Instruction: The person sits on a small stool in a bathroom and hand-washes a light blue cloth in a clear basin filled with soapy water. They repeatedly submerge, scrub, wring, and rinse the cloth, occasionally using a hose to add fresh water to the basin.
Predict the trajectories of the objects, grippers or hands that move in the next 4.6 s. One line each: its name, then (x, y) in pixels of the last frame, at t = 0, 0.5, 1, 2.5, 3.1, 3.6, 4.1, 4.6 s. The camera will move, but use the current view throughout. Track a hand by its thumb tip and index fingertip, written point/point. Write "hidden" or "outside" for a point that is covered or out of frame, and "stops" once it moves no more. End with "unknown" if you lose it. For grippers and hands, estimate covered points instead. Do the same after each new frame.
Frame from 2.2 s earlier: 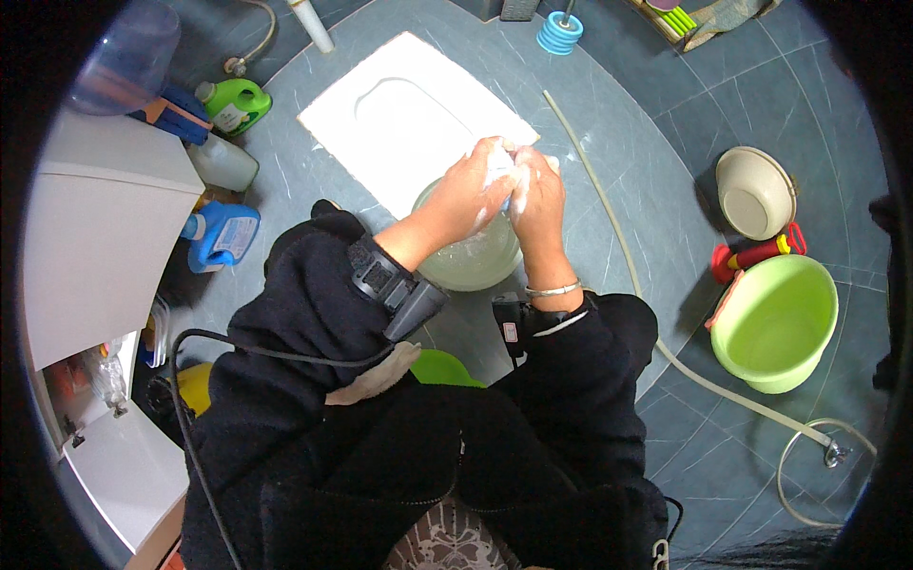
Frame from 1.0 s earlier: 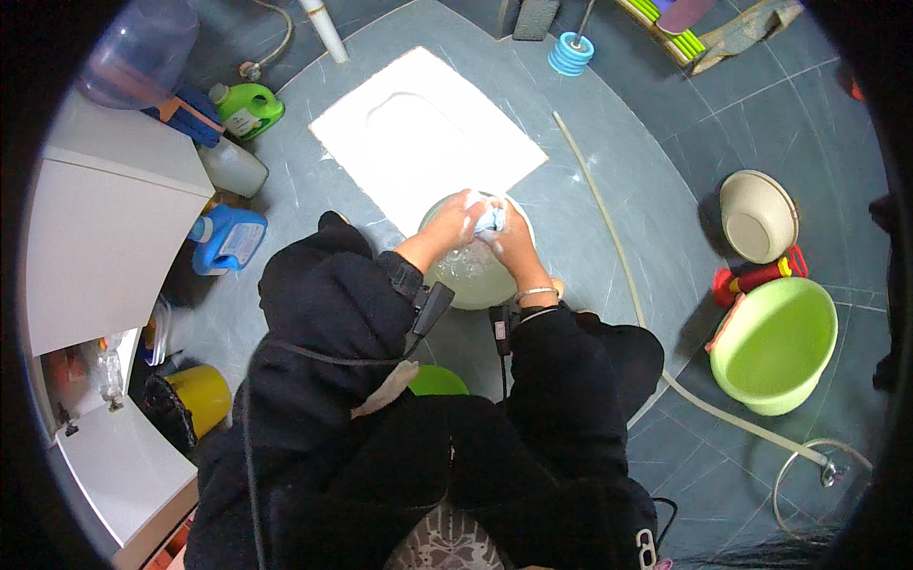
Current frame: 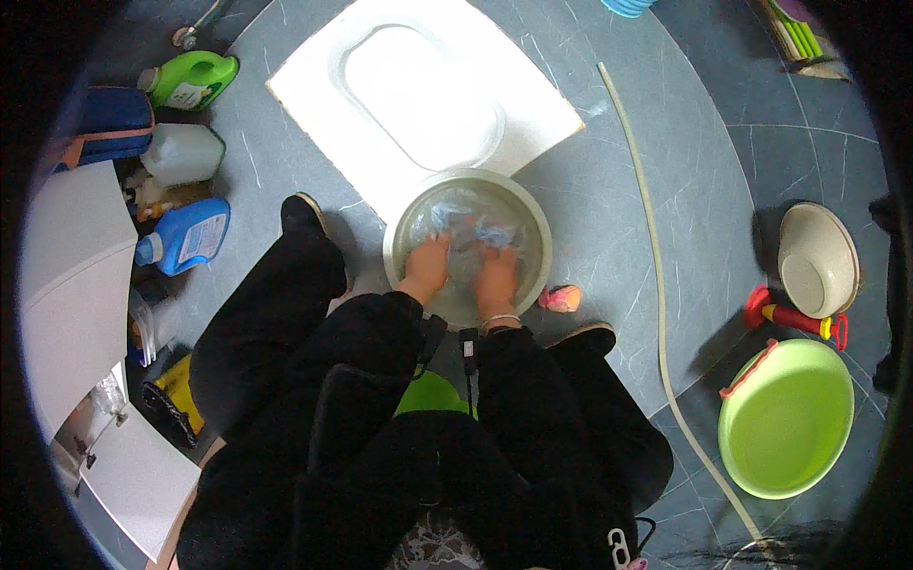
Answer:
light blue cloth: (472, 228) (465, 233) (467, 240) (460, 249) (447, 225) (470, 246) (454, 250) (480, 248)
left hand: (444, 267)/(447, 249) (445, 264)/(450, 262) (455, 233)/(467, 252) (460, 261)/(466, 236) (457, 261)/(451, 234) (471, 247)/(471, 235) (458, 226)/(464, 222) (479, 214)/(497, 216)
right hand: (481, 267)/(486, 256) (470, 260)/(477, 244) (463, 251)/(465, 238) (476, 213)/(479, 216) (442, 242)/(443, 242) (495, 232)/(502, 227) (461, 232)/(455, 231) (516, 209)/(516, 205)

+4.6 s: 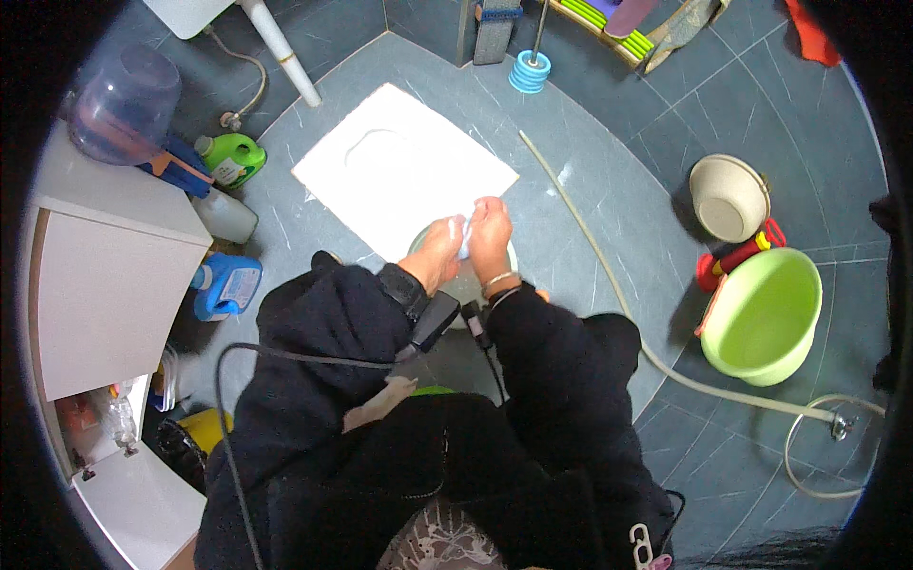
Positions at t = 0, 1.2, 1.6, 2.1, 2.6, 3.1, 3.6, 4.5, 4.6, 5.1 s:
light blue cloth: (465, 239) (465, 239) hidden hidden hidden (466, 231) (485, 207) (465, 195) (472, 200) (484, 179)
left hand: (461, 220)/(471, 224) (466, 209)/(482, 216) (480, 231)/(484, 220) (455, 207)/(466, 217) (463, 207)/(494, 227) (477, 207)/(485, 205) (472, 203)/(475, 185) (448, 170)/(459, 152) (456, 177)/(465, 159) (439, 168)/(437, 156)
right hand: (480, 203)/(480, 204) (474, 213)/(468, 193) (478, 212)/(457, 203) (469, 221)/(463, 210) (464, 220)/(458, 229) (475, 206)/(458, 205) (504, 192)/(496, 185) (491, 200)/(492, 182) (483, 205)/(481, 184) (543, 172)/(527, 167)

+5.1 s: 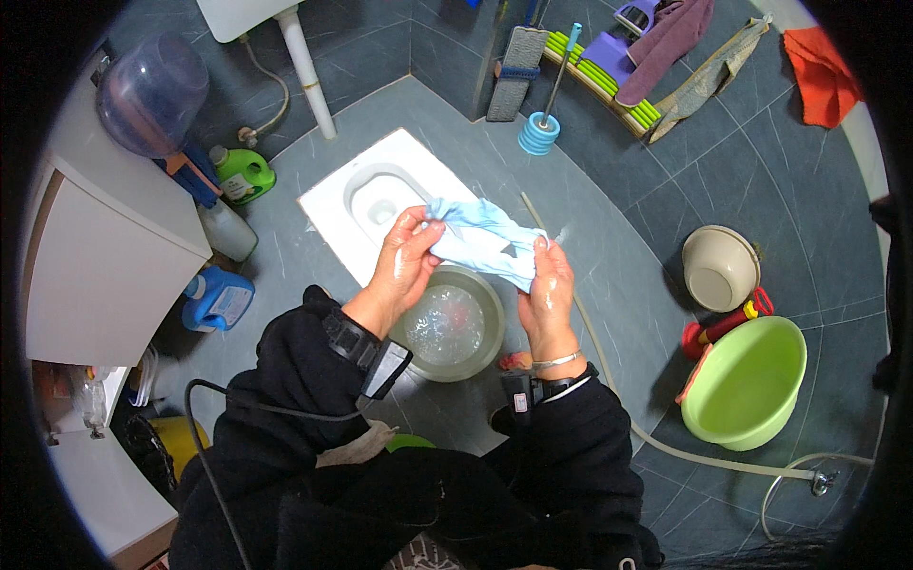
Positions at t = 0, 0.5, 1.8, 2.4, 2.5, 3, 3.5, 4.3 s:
light blue cloth: (482, 241) (470, 261) (448, 259) (460, 278) (462, 275) (461, 280) (454, 299) (440, 334)
left hand: (440, 226)/(440, 213) (467, 237)/(499, 269) (446, 212)/(452, 216) (459, 238)/(470, 256) (463, 235)/(473, 251) (462, 235)/(470, 254) (455, 273)/(459, 288) (430, 334)/(434, 343)
right hand: (539, 239)/(525, 233) (488, 251)/(485, 247) (466, 274)/(451, 267) (480, 244)/(486, 242) (485, 240)/(492, 244) (474, 247)/(481, 243) (465, 267)/(462, 274) (444, 339)/(446, 325)

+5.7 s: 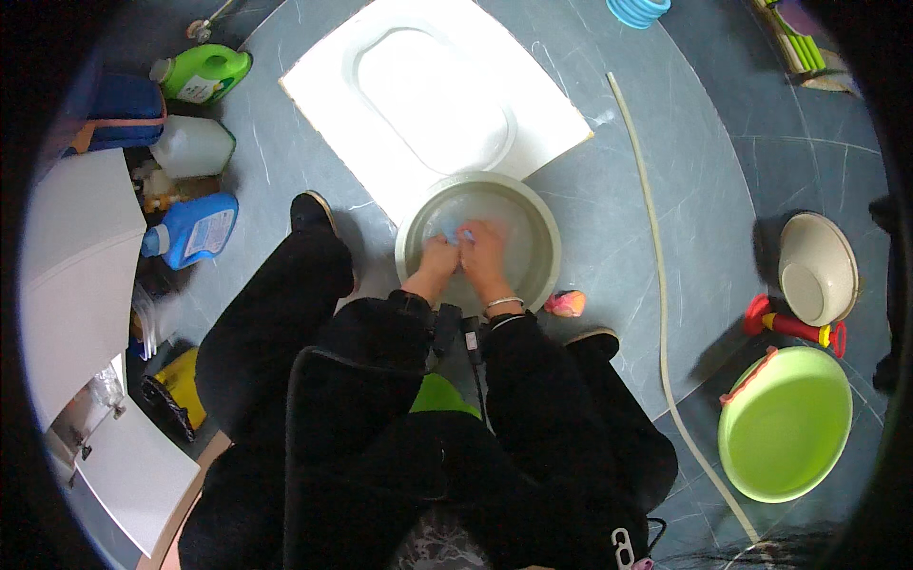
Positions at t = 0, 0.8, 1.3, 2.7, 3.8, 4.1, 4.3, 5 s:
light blue cloth: (458, 235) (460, 272) hidden hidden (476, 288) (510, 274) (511, 259) (493, 301)
left hand: (456, 233)/(462, 236) (480, 221)/(508, 235) (455, 235)/(495, 245) (537, 259)/(529, 278) (462, 304)/(529, 218) (482, 263)/(507, 219) (453, 217)/(466, 179) (493, 263)/(514, 231)
right hand: (459, 231)/(462, 228) (448, 265)/(459, 249) (473, 247)/(482, 238) (580, 245)/(517, 223) (472, 332)/(480, 280) (557, 311)/(566, 259) (635, 298)/(645, 253) (534, 340)/(554, 266)

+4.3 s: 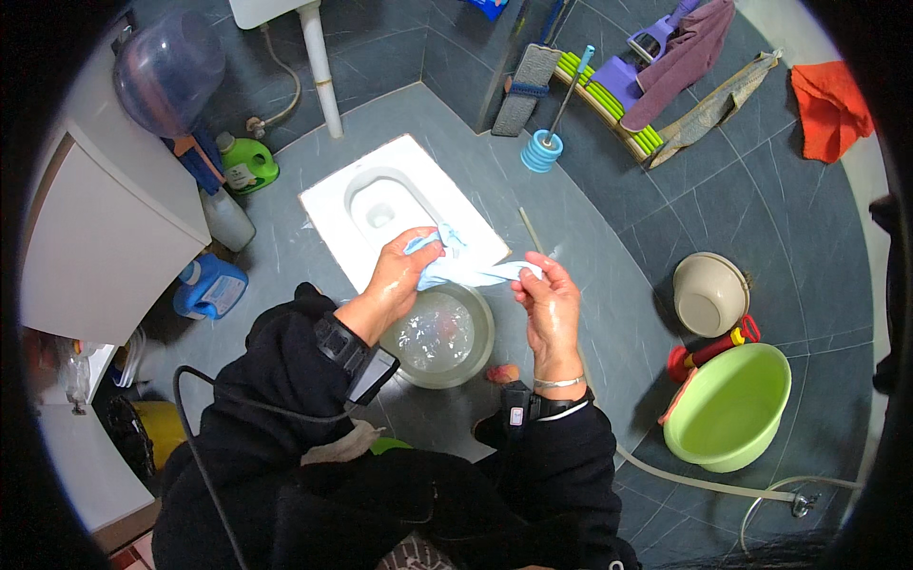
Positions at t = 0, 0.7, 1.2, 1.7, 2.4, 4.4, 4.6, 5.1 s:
light blue cloth: (464, 265) (457, 277) (480, 277) (503, 272) (453, 280) (445, 264) (453, 271) (460, 281)
left hand: (440, 245)/(444, 234) (457, 258)/(464, 252) (461, 265)/(461, 258) (450, 258)/(451, 251) (452, 263)/(464, 251) (452, 254)/(456, 249) (453, 255)/(456, 248) (467, 268)/(474, 271)
right hand: (522, 273)/(523, 257) (477, 287)/(481, 254) (531, 256)/(519, 247) (580, 260)/(569, 250) (445, 327)/(433, 316) (484, 278)/(479, 270) (498, 267)/(491, 264) (501, 265)/(491, 258)

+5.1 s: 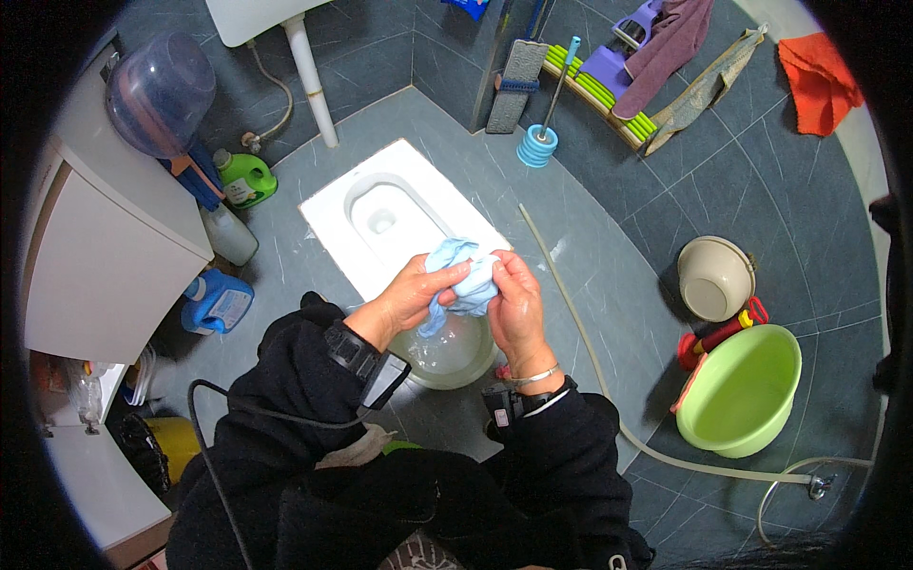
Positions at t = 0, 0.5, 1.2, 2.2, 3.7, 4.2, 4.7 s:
light blue cloth: (459, 279) (460, 267) (470, 294) (468, 286) (489, 274) (469, 306) (475, 307)
left hand: (466, 266)/(474, 268) (468, 278)/(477, 276) (479, 289)/(490, 282) (479, 281)/(481, 289) (477, 274)/(480, 282) (473, 265)/(478, 281) (476, 276)/(486, 291)
right hand: (500, 261)/(489, 255) (474, 267)/(477, 275) (497, 255)/(495, 268) (487, 262)/(484, 255) (521, 249)/(508, 255) (486, 266)/(481, 252) (501, 264)/(497, 249)

